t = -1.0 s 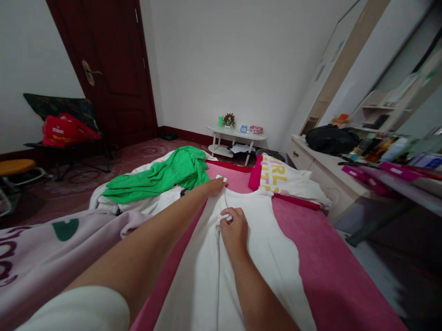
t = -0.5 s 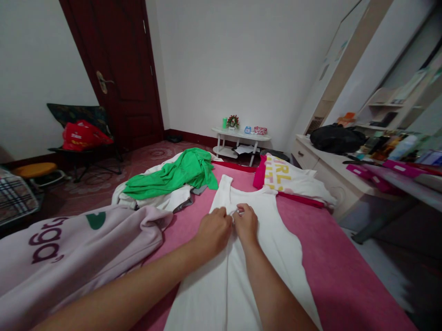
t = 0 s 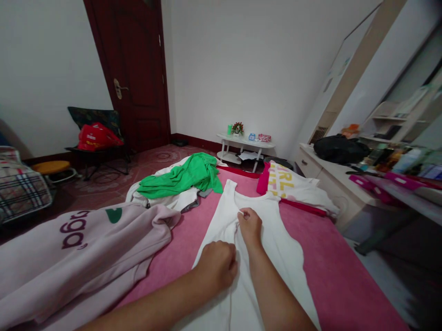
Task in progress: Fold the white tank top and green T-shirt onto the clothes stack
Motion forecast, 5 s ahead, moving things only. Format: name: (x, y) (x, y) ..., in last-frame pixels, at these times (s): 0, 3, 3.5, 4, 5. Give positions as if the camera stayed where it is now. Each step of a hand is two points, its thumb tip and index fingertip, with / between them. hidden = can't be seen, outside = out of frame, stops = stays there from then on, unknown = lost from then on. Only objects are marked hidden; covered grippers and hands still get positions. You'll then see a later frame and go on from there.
white tank top: (242, 253) (254, 279) (247, 268) (243, 256) (247, 249)
left hand: (231, 263)/(232, 263) (304, 258)/(306, 262) (275, 229)/(276, 232) (248, 235)/(255, 235) (251, 237)/(257, 234)

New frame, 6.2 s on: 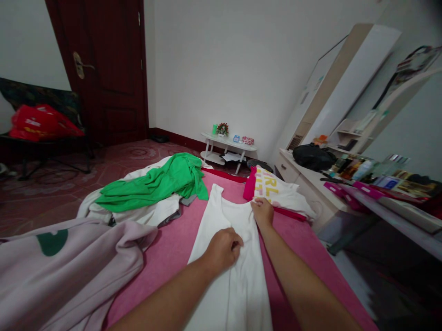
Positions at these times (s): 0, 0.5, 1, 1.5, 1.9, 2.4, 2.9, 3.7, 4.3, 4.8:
white tank top: (231, 267) (231, 269) (230, 265) (228, 262) (230, 266) (227, 275) (222, 299) outside (231, 274) (227, 268)
left hand: (235, 249)/(244, 248) (236, 253)/(246, 254) (238, 258)/(247, 256) (239, 256)/(246, 254) (238, 255)/(245, 252) (226, 234)/(234, 231) (202, 263)/(220, 257) unknown
right hand: (254, 203)/(255, 201) (252, 210)/(246, 198) (247, 198)/(240, 193) (253, 195)/(252, 191) (251, 218)/(250, 210) (249, 263)/(243, 249) (269, 318)/(249, 294) unknown

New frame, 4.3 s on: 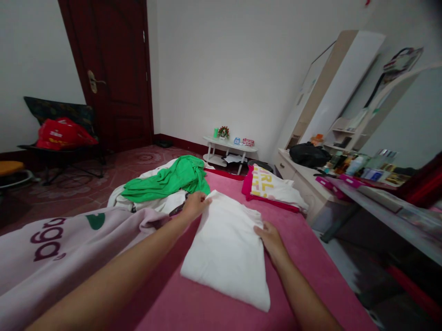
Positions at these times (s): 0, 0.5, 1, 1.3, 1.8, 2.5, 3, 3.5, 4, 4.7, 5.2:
white tank top: (228, 248) (226, 246) (227, 248) (232, 228) (243, 212) (242, 222) (245, 213) (250, 217) (273, 163) (276, 183) (274, 186)
left hand: (212, 201)/(206, 208) (211, 203)/(210, 202) (212, 205)/(209, 198) (218, 188)/(215, 179) (218, 209)/(223, 211) (220, 225)/(217, 215) (257, 254)/(263, 245) (249, 237)/(258, 240) (246, 241)/(259, 243) (248, 247)/(262, 247) (249, 246)/(260, 248)
right hand: (255, 226)/(254, 223) (254, 219)/(255, 221) (253, 216)/(258, 215) (257, 202)/(258, 199) (269, 228)/(265, 222) (267, 229)/(271, 225) (234, 209)/(245, 206) (250, 212)/(249, 209) (283, 167)/(280, 162) (259, 181)/(263, 180) (283, 207)/(294, 201)

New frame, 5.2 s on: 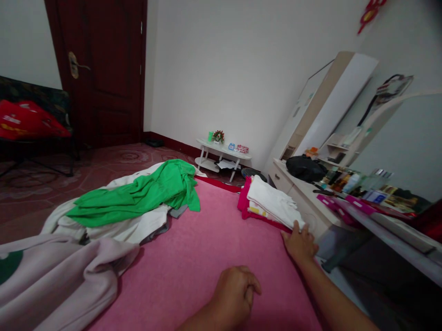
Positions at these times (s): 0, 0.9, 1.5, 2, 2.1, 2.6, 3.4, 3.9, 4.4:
green T-shirt: (143, 194) (143, 194) (151, 192) (187, 266) outside (230, 326) (237, 272) (224, 261) (260, 312)
left hand: (248, 292)/(263, 296) (175, 210)/(177, 198) (141, 211)/(149, 207) (216, 233)/(224, 226) outside (202, 274)/(204, 261) (202, 216)/(194, 216) unknown
right hand: (285, 230)/(297, 222) (246, 256)/(248, 244) (248, 257)/(248, 245) (255, 254)/(252, 246) (261, 253)/(257, 245) (246, 266)/(243, 266) (313, 249)/(320, 246) (269, 255)/(271, 257) (321, 254)/(326, 251)

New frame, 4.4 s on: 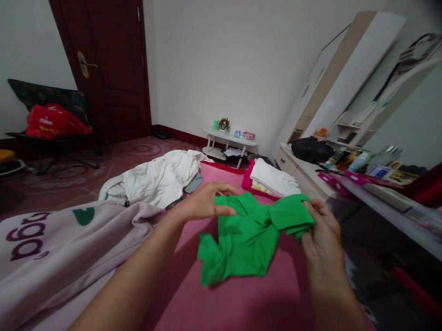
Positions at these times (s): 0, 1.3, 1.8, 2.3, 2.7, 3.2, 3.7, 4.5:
green T-shirt: (249, 232) (231, 198) (230, 218) (229, 237) (234, 231) (242, 230) stops
left hand: (238, 216)/(240, 197) (194, 161)/(188, 157) unknown
right hand: (298, 203)/(305, 203) (280, 215)/(276, 216) unknown

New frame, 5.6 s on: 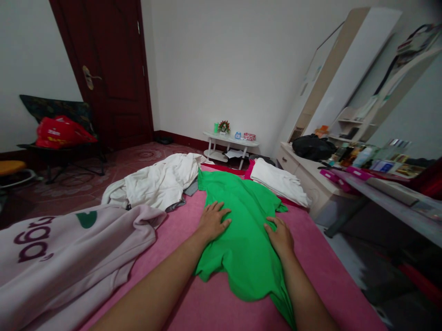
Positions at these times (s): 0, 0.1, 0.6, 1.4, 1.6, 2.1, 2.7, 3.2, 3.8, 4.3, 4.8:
green T-shirt: (243, 230) (243, 230) (243, 230) (243, 230) (240, 229) (240, 232) (235, 240) (234, 277) (232, 259) (238, 242) (226, 239)
left hand: (231, 220)/(231, 210) (231, 220)/(231, 210) (231, 220)/(231, 211) (199, 249)/(203, 233) (200, 264)/(204, 243) (199, 249)/(202, 249) (184, 265)/(191, 257) (132, 321)/(152, 304) (236, 253)/(240, 238) (244, 224)/(239, 208) (218, 202)/(219, 195)
right hand: (267, 223)/(267, 219) (267, 223)/(267, 219) (267, 223)/(267, 219) (295, 269)/(294, 256) (292, 290)/(292, 267) (299, 300)/(290, 296) (301, 312)/(271, 282) unknown

